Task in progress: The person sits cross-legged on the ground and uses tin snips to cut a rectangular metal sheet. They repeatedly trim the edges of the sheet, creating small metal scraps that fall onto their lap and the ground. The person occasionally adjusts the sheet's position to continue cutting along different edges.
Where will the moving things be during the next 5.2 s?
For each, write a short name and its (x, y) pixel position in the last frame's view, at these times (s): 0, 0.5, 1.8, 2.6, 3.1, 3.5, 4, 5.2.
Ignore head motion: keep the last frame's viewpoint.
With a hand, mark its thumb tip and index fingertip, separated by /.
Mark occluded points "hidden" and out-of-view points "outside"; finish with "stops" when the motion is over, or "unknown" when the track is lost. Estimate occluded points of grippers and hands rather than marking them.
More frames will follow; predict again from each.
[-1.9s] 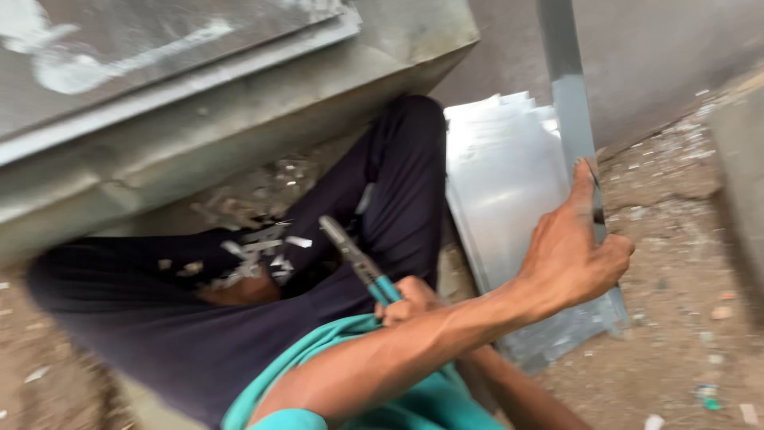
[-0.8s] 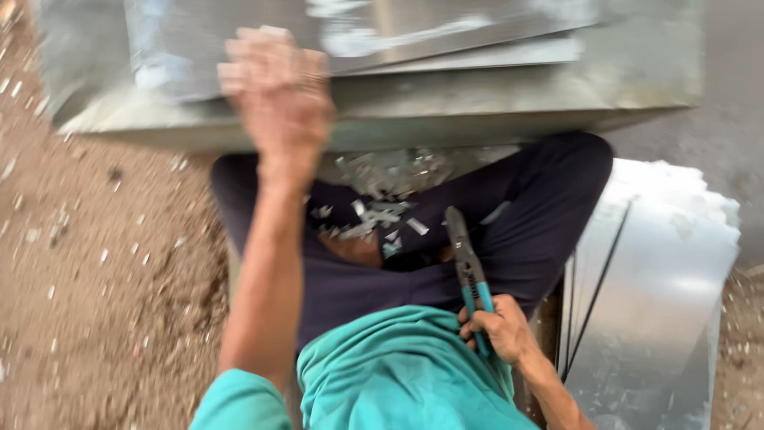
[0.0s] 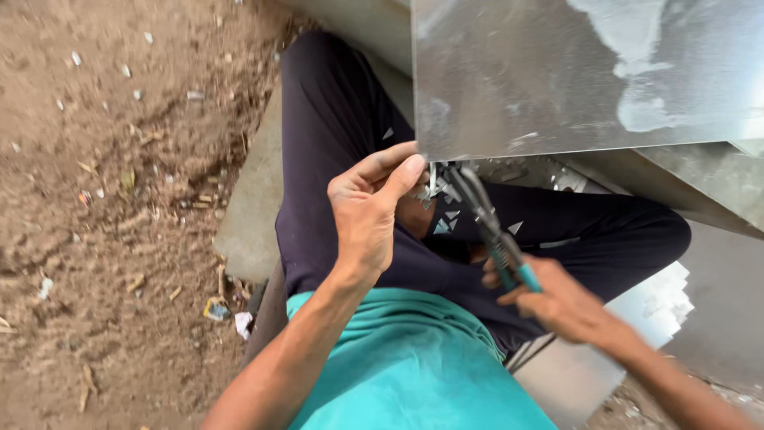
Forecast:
tin snips with teal handles: (494, 233) (515, 193) (568, 258) (545, 259) (587, 257) (588, 257) (541, 244) (529, 214)
rectangular metal sheet: (585, 72) (556, 72) (649, 179) (590, 173) (492, 104) (491, 108) (549, 128) (575, 128)
left hand: (416, 159)/(414, 143) (416, 155)/(379, 154) (573, 181)/(573, 171) (636, 113)/(612, 133) (643, 200)/(625, 188) (660, 202)/(645, 189) (529, 161)/(519, 148) (505, 185)/(497, 185)
right hand: (520, 302)/(486, 259) (572, 247)/(552, 219) (560, 326)/(540, 296) (538, 319)/(524, 305) (559, 314)/(541, 283) (555, 312)/(541, 300) (555, 319)/(522, 278) (551, 281)/(531, 263)

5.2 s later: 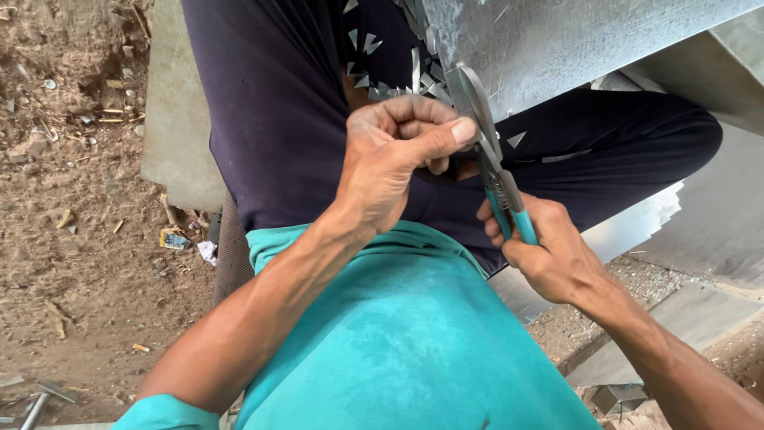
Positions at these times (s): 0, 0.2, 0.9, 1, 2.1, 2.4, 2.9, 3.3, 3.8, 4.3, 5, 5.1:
tin snips with teal handles: (492, 161) (497, 167) (547, 190) (547, 193) (561, 171) (523, 180) (547, 161) (524, 192) (511, 200) (493, 204) (490, 185) (494, 186)
rectangular metal sheet: (561, 42) (569, 38) outside outside outside outside outside outside outside (552, 16) (507, 36) (509, 47)
left hand: (459, 136)/(450, 134) (488, 125)/(474, 122) (582, 45)/(564, 41) (587, 73)/(566, 67) (609, 112)/(600, 88) (585, 109)/(572, 86) (591, 112)/(582, 99) (613, 118)/(603, 90) (577, 101)/(575, 58) (486, 72)/(473, 37) (456, 126)/(450, 68) (460, 129)/(453, 66)
right hand: (511, 245)/(491, 221) (508, 236)/(498, 230) (508, 265)/(493, 225) (508, 263)/(494, 211) (513, 248)/(499, 212) (499, 264)/(485, 206) (515, 241)/(501, 221) (508, 260)/(492, 246) (498, 264)/(485, 258) (502, 279)/(483, 238) (512, 260)/(491, 219) (515, 259)/(495, 225)

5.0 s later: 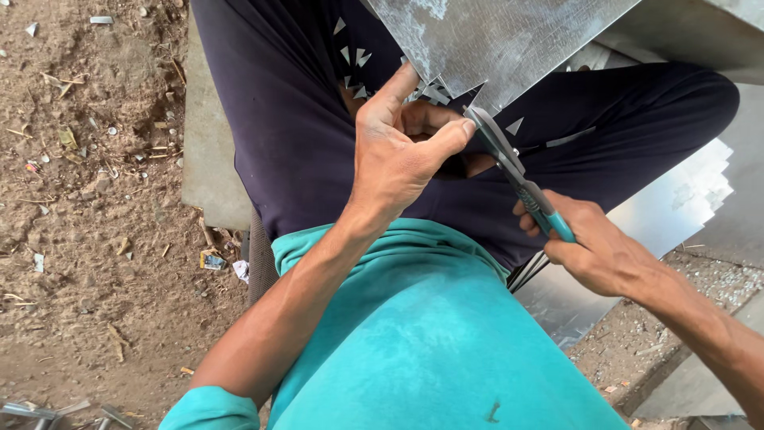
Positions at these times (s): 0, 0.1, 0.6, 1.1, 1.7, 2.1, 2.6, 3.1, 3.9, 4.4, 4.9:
tin snips with teal handles: (518, 179) (522, 180) (507, 187) (509, 195) (492, 178) (511, 167) (557, 179) (553, 156) (534, 166) (575, 186) (552, 161)
rectangular metal sheet: (501, 36) (505, 45) (499, 3) outside (569, 1) (553, 26) outside (440, 16) outside outside (488, 19)
left hand: (465, 125)/(454, 74) (470, 127)/(456, 72) outside outside (453, 78)/(452, 64) (473, 70)/(469, 68) (524, 54)/(507, 86) (550, 96)/(547, 84) (564, 54)/(552, 54) (546, 77)/(538, 53) (581, 95)/(574, 78)
right hand: (549, 251)/(525, 213) (553, 250)/(530, 219) (546, 250)/(543, 246) (517, 250)/(513, 251) (489, 253)/(469, 214) (520, 241)/(506, 229) (545, 247)/(529, 218) (517, 243)/(506, 185) (545, 216)/(540, 208) (529, 251)/(517, 227) (507, 231)/(497, 209)

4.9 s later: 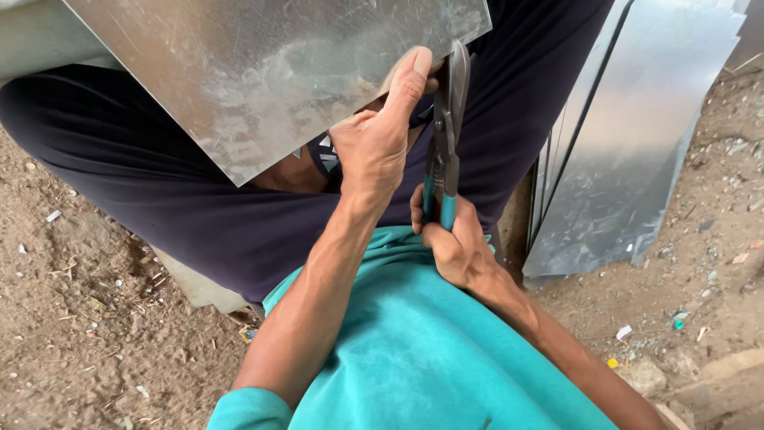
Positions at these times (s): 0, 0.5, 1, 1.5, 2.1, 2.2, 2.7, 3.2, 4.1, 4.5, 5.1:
tin snips with teal handles: (446, 141) (418, 197) (337, 158) (420, 149) (446, 193) (431, 195) (353, 172) (384, 180) (384, 184) (385, 163) (415, 153)
rectangular metal sheet: (281, 66) (252, 80) (290, 10) (329, 6) outside outside outside outside outside (656, 121) (636, 114)
left hand: (416, 78)/(411, 58) (251, 94)/(259, 98) (205, 185)/(152, 136) (287, 161)/(281, 124) (168, 122)/(179, 115) (132, 121)/(140, 111) (241, 154)/(212, 133) (239, 155)/(215, 115) (681, 51)/outside (631, 245)/(608, 218) outside
right hand: (433, 233)/(417, 214) (445, 268)/(423, 243) (397, 225)/(370, 181) (457, 203)/(462, 198) (466, 249)/(465, 245) (456, 248)/(460, 246) (412, 240)/(384, 213) (442, 219)/(439, 214) (408, 242)/(405, 240) (416, 228)/(407, 225) (437, 217)/(425, 214)

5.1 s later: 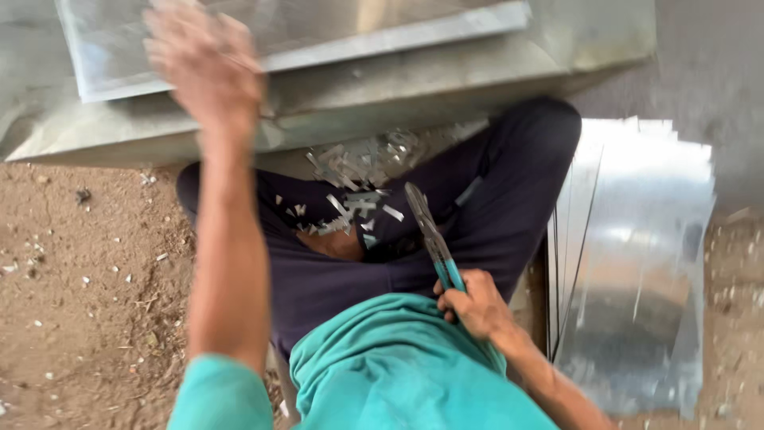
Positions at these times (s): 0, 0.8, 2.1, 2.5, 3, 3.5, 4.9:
tin snips with teal handles: (434, 241) (364, 231) (434, 210) (434, 205) (440, 208) (458, 209) (356, 236)
rectangular metal sheet: (298, 30) (164, 153) (292, 131) (285, 133) (221, 118) (251, 114) (125, 222)
left hand: (242, 24)/outside (274, 195)/(276, 177) (392, 165)/(398, 156) (390, 171)/(394, 160) (363, 144)/(356, 145) (337, 156)/(344, 156) (278, 232)/(251, 206)
right hand: (448, 294)/(440, 293) (380, 290)/(367, 272) (428, 280)/(418, 240) (432, 273)/(423, 256) (462, 244)/(464, 238) (449, 281)/(435, 261) (391, 278)/(373, 258)

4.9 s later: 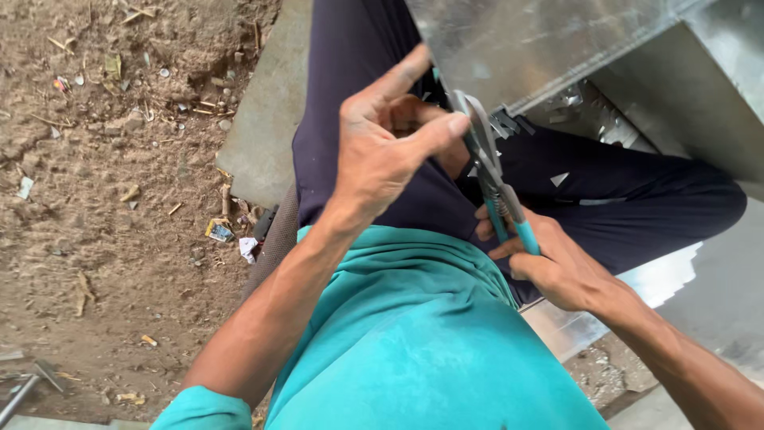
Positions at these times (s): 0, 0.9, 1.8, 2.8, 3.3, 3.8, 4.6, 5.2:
tin snips with teal handles: (494, 182) (527, 252) (488, 203) (514, 179) (544, 136) (560, 204) (561, 201) (565, 221)
rectangular metal sheet: (537, 42) (580, 72) (671, 116) (698, 6) outside outside (699, 121) hidden
left hand: (455, 129)/(430, 52) (470, 115)/(469, 84) (552, 81)/(528, 74) (448, 69)/(449, 50) (452, 72)/(418, 58) outside (625, 127)/(628, 111) unknown
right hand: (521, 267)/(485, 213) (512, 309)/(502, 277) (502, 264)/(496, 259) (538, 251)/(517, 211) (580, 190)/(557, 169) (556, 260)/(560, 266) (526, 268)/(515, 237) (542, 280)/(531, 267)

